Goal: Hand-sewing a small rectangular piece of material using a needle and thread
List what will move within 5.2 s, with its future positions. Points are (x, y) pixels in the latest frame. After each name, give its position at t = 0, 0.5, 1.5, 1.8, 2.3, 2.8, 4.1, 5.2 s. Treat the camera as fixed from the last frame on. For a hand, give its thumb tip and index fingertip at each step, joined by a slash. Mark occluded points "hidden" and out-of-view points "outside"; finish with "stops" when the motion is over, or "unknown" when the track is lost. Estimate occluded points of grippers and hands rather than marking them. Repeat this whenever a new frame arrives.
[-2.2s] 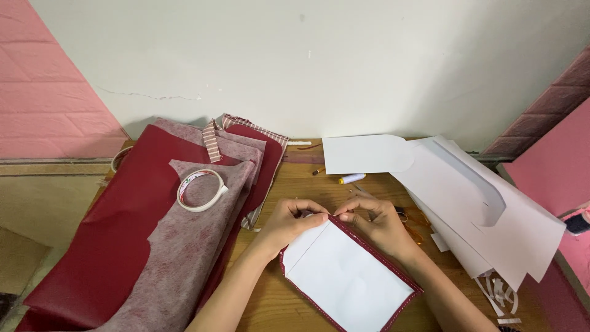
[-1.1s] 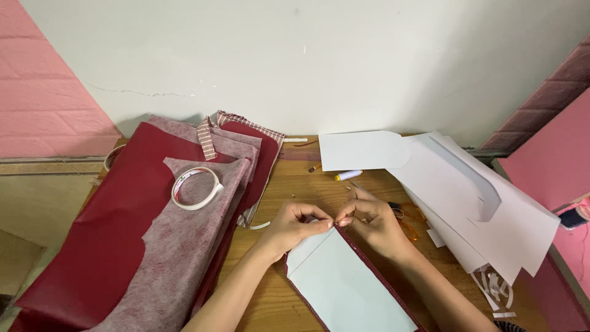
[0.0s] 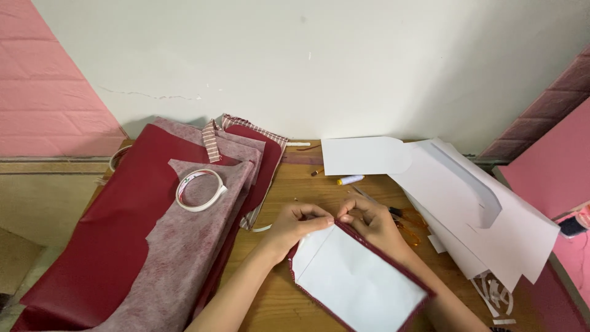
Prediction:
white rectangular panel with red leather edging: (357, 279) (349, 267) (342, 237) (344, 239) (346, 232) (345, 232) (361, 231) (357, 225)
sewing needle with white thread: (336, 219) (333, 212) hidden hidden (323, 200) (323, 200) (332, 204) (330, 203)
left hand: (335, 224)/(336, 220) (328, 214)/(325, 213) (313, 197)/(313, 193) (316, 196)/(313, 190) (319, 201)/(316, 192) (318, 203)/(315, 196) (329, 214)/(332, 209) (324, 211)/(327, 205)
right hand: (338, 216)/(338, 217) (338, 221)/(337, 211) (553, 146)/(556, 145) (357, 180)/(350, 175) (327, 208)/(326, 205) (330, 205)/(327, 204) (337, 202)/(334, 212) (334, 205)/(328, 209)

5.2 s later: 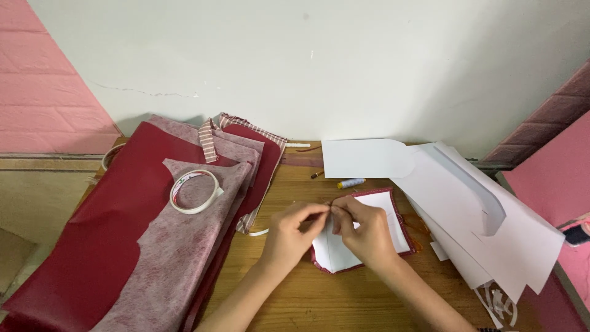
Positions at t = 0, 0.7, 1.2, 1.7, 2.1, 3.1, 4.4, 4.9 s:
white rectangular panel with red leather edging: (358, 231) (334, 275) (350, 271) (329, 263) (321, 260) (340, 271) (337, 271) (336, 274)
sewing needle with white thread: (330, 207) (323, 210) (334, 205) (517, 184) (536, 209) (329, 212) stops
left hand: (323, 215)/(326, 209) (321, 211)/(318, 202) (323, 212)/(322, 204) (306, 204)/(308, 205) (299, 200)/(301, 202) (312, 208)/(312, 219) (322, 212)/(322, 205) (319, 213)/(321, 208)
right hand: (334, 209)/(328, 213) (328, 215)/(323, 210) (342, 201)/(335, 200) (556, 190)/(550, 186) (577, 210)/(577, 220) (335, 215)/(333, 214) stops

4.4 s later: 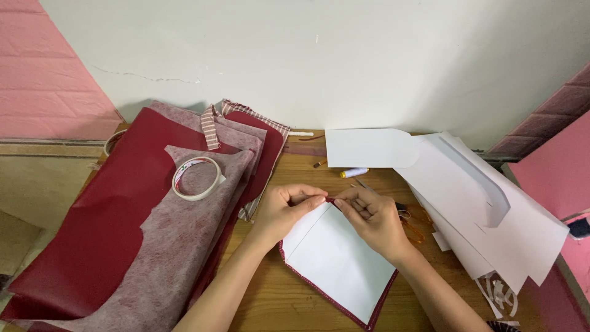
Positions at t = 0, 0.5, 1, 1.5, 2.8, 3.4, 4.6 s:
white rectangular panel with red leather edging: (338, 258) (338, 261) (337, 267) (338, 270) (350, 276) (356, 269) (365, 272)
sewing needle with white thread: (332, 198) (331, 200) (354, 181) (332, 204) (336, 211) (335, 205) (341, 206)
left hand: (325, 200)/(324, 193) (321, 200)/(323, 196) (323, 204)/(325, 199) (329, 210)/(332, 205) (332, 214)/(334, 210) (332, 211)/(335, 206) (338, 210)/(335, 206)
right hand: (337, 201)/(334, 200) (338, 202)/(334, 202) (361, 189)/(351, 178) (340, 204)/(337, 203) (340, 210)/(341, 211) stops

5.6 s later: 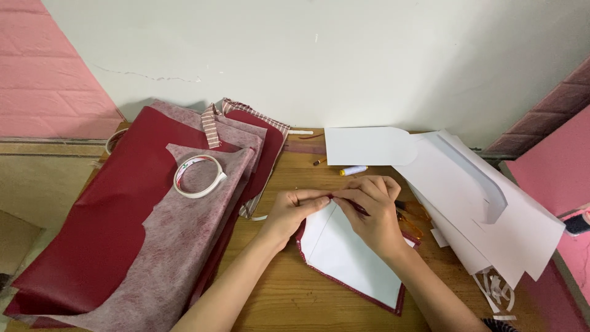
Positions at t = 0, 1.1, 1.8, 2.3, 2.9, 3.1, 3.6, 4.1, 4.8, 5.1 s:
white rectangular panel with red leather edging: (355, 251) (356, 260) (352, 259) (355, 253) (341, 241) (334, 225) (336, 224) (351, 236) (359, 237) (368, 239)
sewing needle with white thread: (332, 196) (335, 197) (327, 199) (334, 199) (369, 178) (485, 163) (446, 172) (334, 197) (340, 201) (344, 202)
left hand: (332, 200)/(333, 192) (332, 208)/(333, 213) (322, 195)/(322, 208) (334, 202)/(336, 196) (319, 193)/(319, 191) (304, 183)/(303, 180) (308, 184)/(309, 179) (329, 195)/(328, 187) (333, 206)/(339, 199) (336, 211)/(343, 205)
right hand: (336, 197)/(335, 194) (339, 196)/(342, 197) (336, 203)/(334, 200) (337, 203)/(343, 189) (389, 181)/(385, 189) (521, 157)/(526, 168) (474, 164)/(477, 159) (337, 204)/(337, 205) (347, 203)/(343, 206) (347, 201)/(345, 206)

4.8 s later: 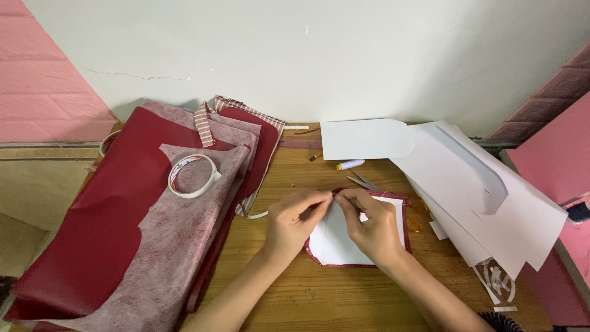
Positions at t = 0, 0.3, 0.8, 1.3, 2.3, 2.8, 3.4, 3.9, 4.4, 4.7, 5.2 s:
white rectangular panel with red leather edging: (354, 231) (363, 232) (362, 223) (302, 188) (341, 265) (320, 244) (334, 262) (341, 266) (341, 270) (334, 280) (341, 276)
sewing needle with white thread: (335, 195) (339, 196) (335, 194) (337, 195) (341, 196) (540, 181) (369, 168) (333, 201) (334, 205) (333, 213) (330, 207)
left hand: (327, 200)/(333, 194) (331, 205)/(337, 199) (329, 201)/(334, 192) (265, 159)/(261, 153) (331, 206)/(330, 198) (303, 188)/(306, 187) (319, 203)/(322, 197) (326, 205)/(329, 201) (327, 210)/(330, 206) (327, 216)/(331, 215) (327, 214)/(329, 211)
right hand: (342, 197)/(337, 200) (342, 195)/(340, 200) (338, 198)/(335, 208) (375, 180)/(360, 181) (350, 194)/(345, 193) (585, 183)/(582, 183) (379, 173)/(379, 166) (341, 200)/(339, 198) (340, 203)/(339, 206) (339, 208)/(339, 214) (335, 207)/(333, 208)

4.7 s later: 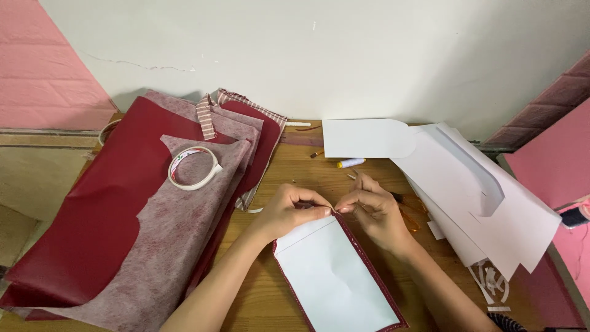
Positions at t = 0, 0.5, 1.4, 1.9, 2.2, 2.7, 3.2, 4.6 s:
white rectangular panel with red leather edging: (333, 277) (340, 273) (338, 255) (339, 261) (342, 256) (324, 221) (343, 229) (345, 240)
sewing needle with white thread: (334, 210) (331, 205) (348, 179) (329, 199) (331, 200) (558, 175) (380, 164) (336, 195)
left hand: (328, 214)/(332, 212) (328, 211)/(330, 209) (320, 194)/(320, 192) (329, 202)/(327, 200) (324, 199)/(322, 198) (298, 181)/(298, 182) (316, 183)/(315, 177) (319, 190)/(323, 186)
right hand: (340, 206)/(339, 212) (336, 205)/(334, 205) (353, 189)/(345, 186) (332, 202)/(334, 198) (338, 203)/(336, 203) (589, 182)/(587, 177) (391, 176)/(387, 176) (342, 197)/(338, 197)

